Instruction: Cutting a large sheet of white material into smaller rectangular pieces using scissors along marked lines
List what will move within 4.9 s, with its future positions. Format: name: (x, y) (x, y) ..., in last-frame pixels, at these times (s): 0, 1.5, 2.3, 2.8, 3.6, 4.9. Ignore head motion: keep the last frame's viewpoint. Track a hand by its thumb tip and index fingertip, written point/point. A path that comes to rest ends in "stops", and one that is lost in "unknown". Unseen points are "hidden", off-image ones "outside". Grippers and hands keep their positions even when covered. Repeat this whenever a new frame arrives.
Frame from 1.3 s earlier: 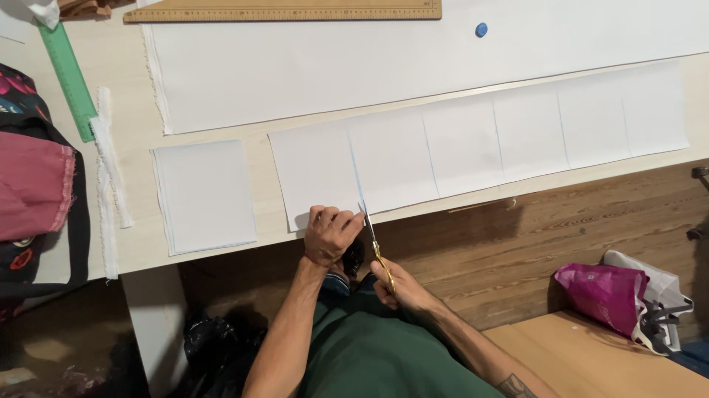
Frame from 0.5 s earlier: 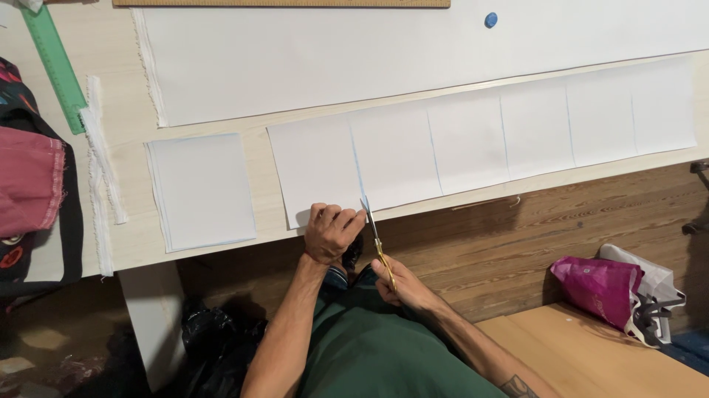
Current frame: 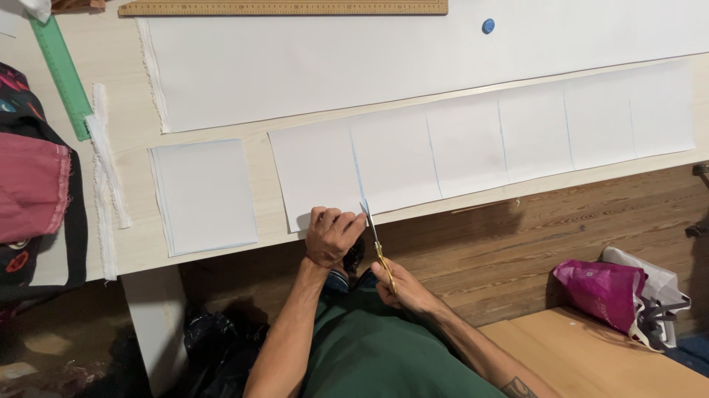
gold-handled scissors: (378, 245) (374, 234) (369, 212) (367, 204) (371, 203) (361, 160)
left hand: (366, 212)/(355, 226) (366, 219)/(363, 222) (365, 224)/(359, 230) (366, 222)/(358, 227) (385, 246)/(375, 219) (380, 243)/(373, 220)
right hand: (375, 264)/(375, 277) (370, 251)/(369, 264) (364, 221)/(365, 240) (364, 213)/(358, 232) (365, 213)/(359, 231) (352, 168)/(358, 188)

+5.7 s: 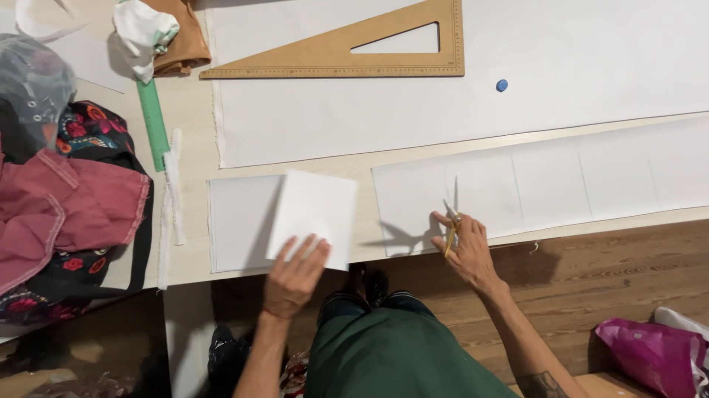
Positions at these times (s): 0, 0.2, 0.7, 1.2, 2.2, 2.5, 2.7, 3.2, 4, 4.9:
gold-handled scissors: (454, 221) (424, 227) (402, 229) (402, 290) (396, 282) (394, 280) (395, 281) (394, 280) (391, 265) (388, 248)
long white strip with blue lines: (548, 186) (522, 182) (484, 196) (476, 196) (472, 192) stops
small white rectangular piece: (314, 219) (253, 224) (247, 222) stops
left hand: (320, 261)/(329, 249) (262, 259)/(274, 246) (280, 267)/(279, 246) (383, 254)/(377, 253) (384, 252)/(381, 253) (385, 250)/(381, 254) (386, 250)/(380, 254) (386, 251)/(382, 253) (382, 255)/(381, 257) (382, 257)/(379, 259)
right hand: (430, 238)/(445, 225) (401, 248)/(412, 225) (373, 248)/(387, 240) (398, 307)/(407, 321) (390, 298)/(396, 313) (390, 295)/(391, 311) (391, 295)/(390, 311) (389, 295)/(390, 310) (386, 280)/(390, 297) (380, 253)/(383, 274)

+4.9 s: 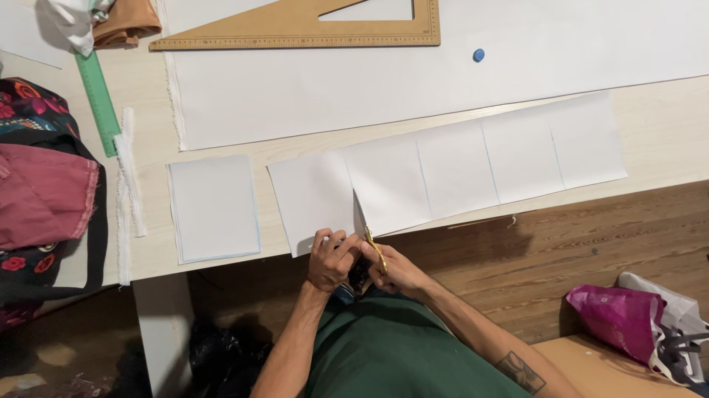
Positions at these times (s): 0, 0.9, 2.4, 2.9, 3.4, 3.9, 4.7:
gold-handled scissors: (368, 233) (362, 227) (351, 184) (419, 191) (423, 207) (399, 205) (399, 203)
long white strip with blue lines: (450, 169) (447, 170) (447, 162) (490, 165) (479, 179) (437, 181) (437, 181)
small white rectangular piece: hidden hidden hidden (316, 204) (212, 213) (216, 215) (216, 206)
left hand: (362, 243)/(359, 245) (369, 259)/(364, 237) (366, 255)/(364, 234) (324, 255)/(338, 238) (219, 255)/(237, 241) (233, 273)/(236, 250) (259, 197)/(190, 182)
right hand: (360, 239)/(363, 260) (356, 237)/(354, 255) (340, 190)/(348, 209) (392, 210)/(401, 206) (398, 227)/(406, 206) (376, 225)/(383, 206) (374, 223)/(385, 208)

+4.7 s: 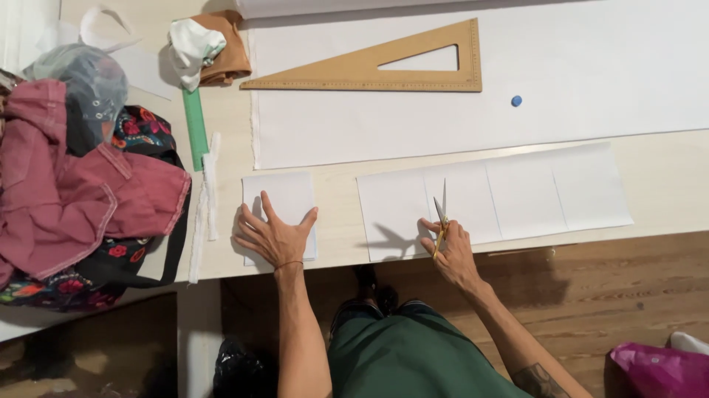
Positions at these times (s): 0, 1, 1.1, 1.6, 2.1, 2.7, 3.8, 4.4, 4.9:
gold-handled scissors: (443, 223) (442, 264) (446, 275) (437, 292) (429, 284) (429, 284) (427, 259) (423, 244) (419, 234)
long white strip with blue lines: (494, 200) (494, 200) (494, 200) (488, 205) (483, 198) (480, 193) (477, 195) stops
left hand: (317, 211)/(262, 194) (381, 236)/(369, 225) (400, 249)/(392, 241) (418, 257)/(410, 255) (416, 253)/(418, 252) (420, 250)/(419, 252) (422, 255)/(419, 258) (424, 260)/(419, 255) (425, 270)/(424, 254)
right hand: (419, 240)/(429, 228) (432, 281)/(436, 294) (433, 287)/(441, 303) (439, 306)/(435, 323) (426, 302)/(431, 316) (426, 299)/(428, 314) (424, 269)/(429, 287) (419, 252)/(417, 270) (415, 240)/(414, 261)

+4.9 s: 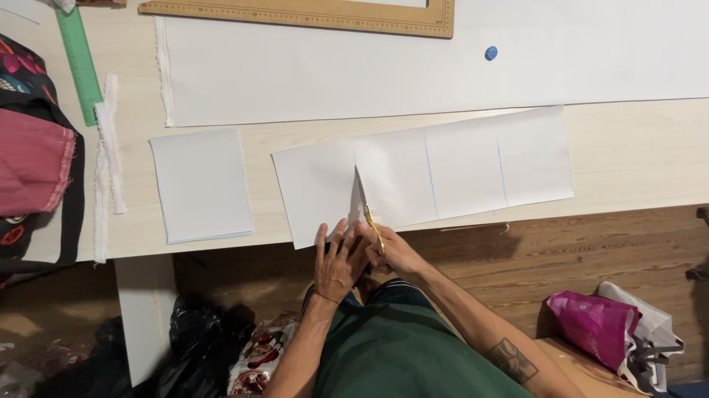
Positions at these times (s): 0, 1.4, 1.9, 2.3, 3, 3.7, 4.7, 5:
gold-handled scissors: (367, 212) (412, 189) (442, 201) (426, 198) (420, 220) (400, 264) (396, 256) (396, 254)
long white strip with blue lines: (428, 174) (460, 179) (460, 179) (460, 179) (460, 179) (428, 179) stops
small white rectangular piece: hidden (320, 194) (233, 187) (204, 190) stops
left hand: (372, 250)/(371, 234) (331, 243)/(342, 227) (236, 234)/(248, 217) (196, 239)/(216, 222) (230, 244)/(236, 220) (384, 229)/(383, 226) (392, 224)/(390, 225) (391, 224)/(388, 225)
right hand: (361, 220)/(360, 241) (397, 203)/(389, 207) (412, 218)/(423, 198) (400, 215)/(410, 193) (399, 241)/(403, 243) (397, 282)/(386, 289) (391, 275)/(392, 289) (390, 271)/(391, 286)

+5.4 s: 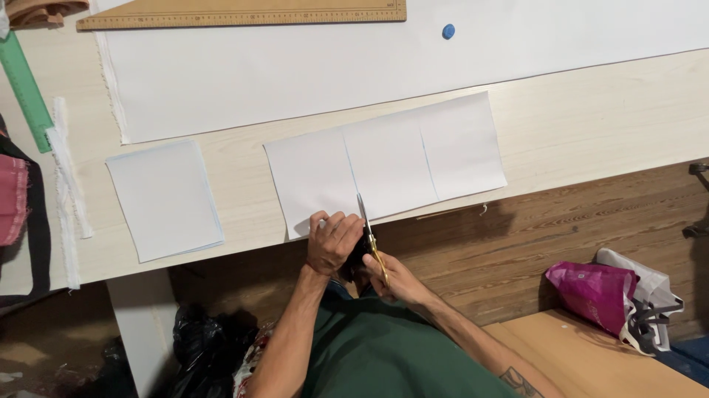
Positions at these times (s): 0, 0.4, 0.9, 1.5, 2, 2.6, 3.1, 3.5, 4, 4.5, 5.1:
gold-handled scissors: (371, 238) (367, 230) (363, 222) (361, 220) (358, 213) (353, 196) (349, 180) (345, 171) (362, 166) (446, 173) (440, 172)
long white strip with blue lines: (387, 164) (385, 168) (383, 169) (383, 172) (380, 169) (382, 169) (381, 167) (382, 169) (423, 166) (418, 171) (414, 169)
small white rectangular piece: hidden hidden hidden hidden hidden hidden hidden hidden (310, 185) (299, 192) (175, 198)
left hand: (363, 222)/(363, 221) (358, 228)/(360, 226) (359, 232)/(355, 229) (369, 243)/(364, 222) (364, 241)/(362, 223) (369, 245)/(363, 230) (363, 243)/(360, 228) (360, 242)/(362, 227) (343, 242)/(351, 229) (293, 237)/(300, 227) (178, 242)/(187, 230)
right hand: (365, 255)/(370, 270) (362, 245)/(367, 261) (359, 229)/(356, 248) (354, 228)/(353, 248) (350, 223)/(353, 242) (344, 209)/(345, 226) (339, 189)/(347, 210) (336, 179)/(348, 199) (354, 176)/(358, 196) (416, 187)/(437, 183) (409, 184)/(430, 180)

